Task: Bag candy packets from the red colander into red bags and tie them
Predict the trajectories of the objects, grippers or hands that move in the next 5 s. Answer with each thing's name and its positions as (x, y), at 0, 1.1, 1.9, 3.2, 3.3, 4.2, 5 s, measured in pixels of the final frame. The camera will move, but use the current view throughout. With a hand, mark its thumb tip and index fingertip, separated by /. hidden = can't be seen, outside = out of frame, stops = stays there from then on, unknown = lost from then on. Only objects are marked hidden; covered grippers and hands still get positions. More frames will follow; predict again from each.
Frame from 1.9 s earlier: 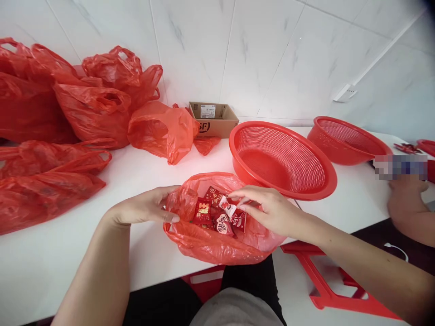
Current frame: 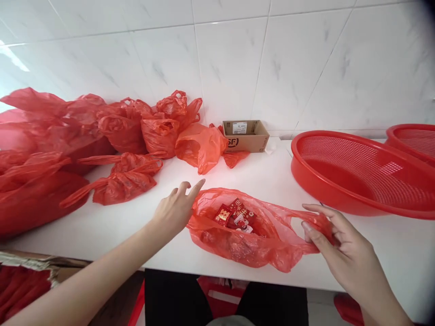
red plastic bag of candy: (241, 231) hidden hidden (190, 308) (197, 285) (221, 208) (212, 200)
left hand: (190, 204)/(201, 183) (148, 171)/(145, 162) (268, 219)/(270, 210) (196, 209)/(220, 200) (186, 213)/(206, 208) (200, 197)/(207, 187) (184, 201)/(189, 197)
right hand: (307, 228)/(304, 210) (373, 134)/(394, 95) (222, 189)/(195, 170) (230, 202)/(232, 211) (242, 198)/(243, 204) (237, 187)/(236, 186) (252, 178)/(256, 188)

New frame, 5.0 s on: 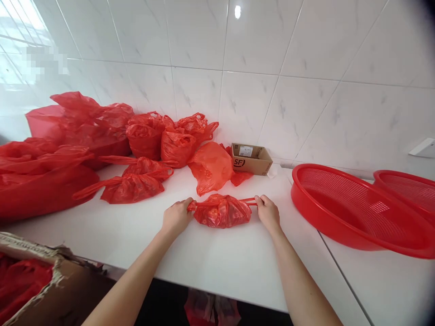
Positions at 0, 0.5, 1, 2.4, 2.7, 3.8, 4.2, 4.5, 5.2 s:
red plastic bag of candy: (222, 211) (225, 211) (196, 228) (124, 189) (163, 181) stops
red plastic colander: (410, 192) (410, 192) (410, 192) (410, 192) (410, 192) outside outside (312, 188) (359, 204)
bunch of candy packets: hidden hidden hidden hidden hidden outside (410, 157) (303, 206) (357, 217)
left hand: (190, 209)/(195, 207) (206, 195)/(208, 190) (201, 223)/(195, 217) (123, 187)/(141, 175) (187, 197)/(195, 179) (216, 257)/(229, 222) (219, 255)/(231, 222) (221, 257)/(233, 223) (208, 183)/(209, 179)
right hand: (257, 197)/(259, 207) (260, 196)/(260, 207) (256, 199)/(257, 203) (254, 202)/(252, 204) (256, 197)/(249, 200) outside (389, 180)/(383, 171) (307, 245)/(279, 230) (315, 217)/(309, 201)

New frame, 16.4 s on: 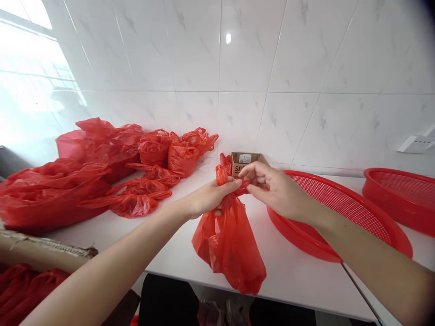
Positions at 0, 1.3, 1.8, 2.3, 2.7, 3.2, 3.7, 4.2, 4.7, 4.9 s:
orange-red plastic bag: (229, 237) (225, 227) (225, 214) (220, 220) (217, 219) (215, 218) (213, 223) (212, 222) (197, 225) (199, 225)
left hand: (244, 180)/(240, 193) (204, 201)/(215, 201) (202, 193)/(204, 196) (206, 194)/(204, 201) (201, 199)/(198, 204) (198, 202)/(195, 205) (193, 202)/(193, 206) (193, 202)/(191, 206) (179, 201)/(174, 199) (179, 199)/(175, 198)
right hand: (248, 186)/(242, 178) (239, 194)/(238, 205) (241, 197)/(242, 201) (236, 210)/(239, 208) (240, 214)/(240, 209) (239, 217)/(238, 210) (233, 220)/(235, 213) (235, 225)/(236, 219) (214, 220)/(224, 232) (221, 216)/(229, 229)

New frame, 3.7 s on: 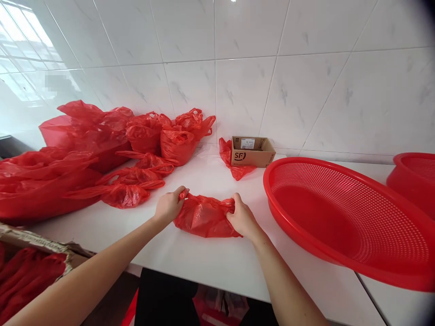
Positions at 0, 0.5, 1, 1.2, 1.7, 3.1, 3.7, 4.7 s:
orange-red plastic bag: (206, 216) (205, 215) (190, 217) (191, 218) (200, 225) (210, 224) (210, 224) (205, 222)
left hand: (185, 193)/(186, 197) (186, 193)/(185, 196) (172, 191)/(168, 189) (172, 189)/(169, 188) (194, 214)/(205, 209) (206, 209)/(206, 210) (208, 208)/(205, 213) (177, 210)/(178, 214)
right hand: (228, 213)/(231, 206) (230, 218)/(232, 212) (204, 214)/(216, 228) (213, 210)/(221, 225) (223, 200)/(226, 209) (218, 211)/(219, 219) (220, 212)/(222, 218) (229, 197)/(226, 196)

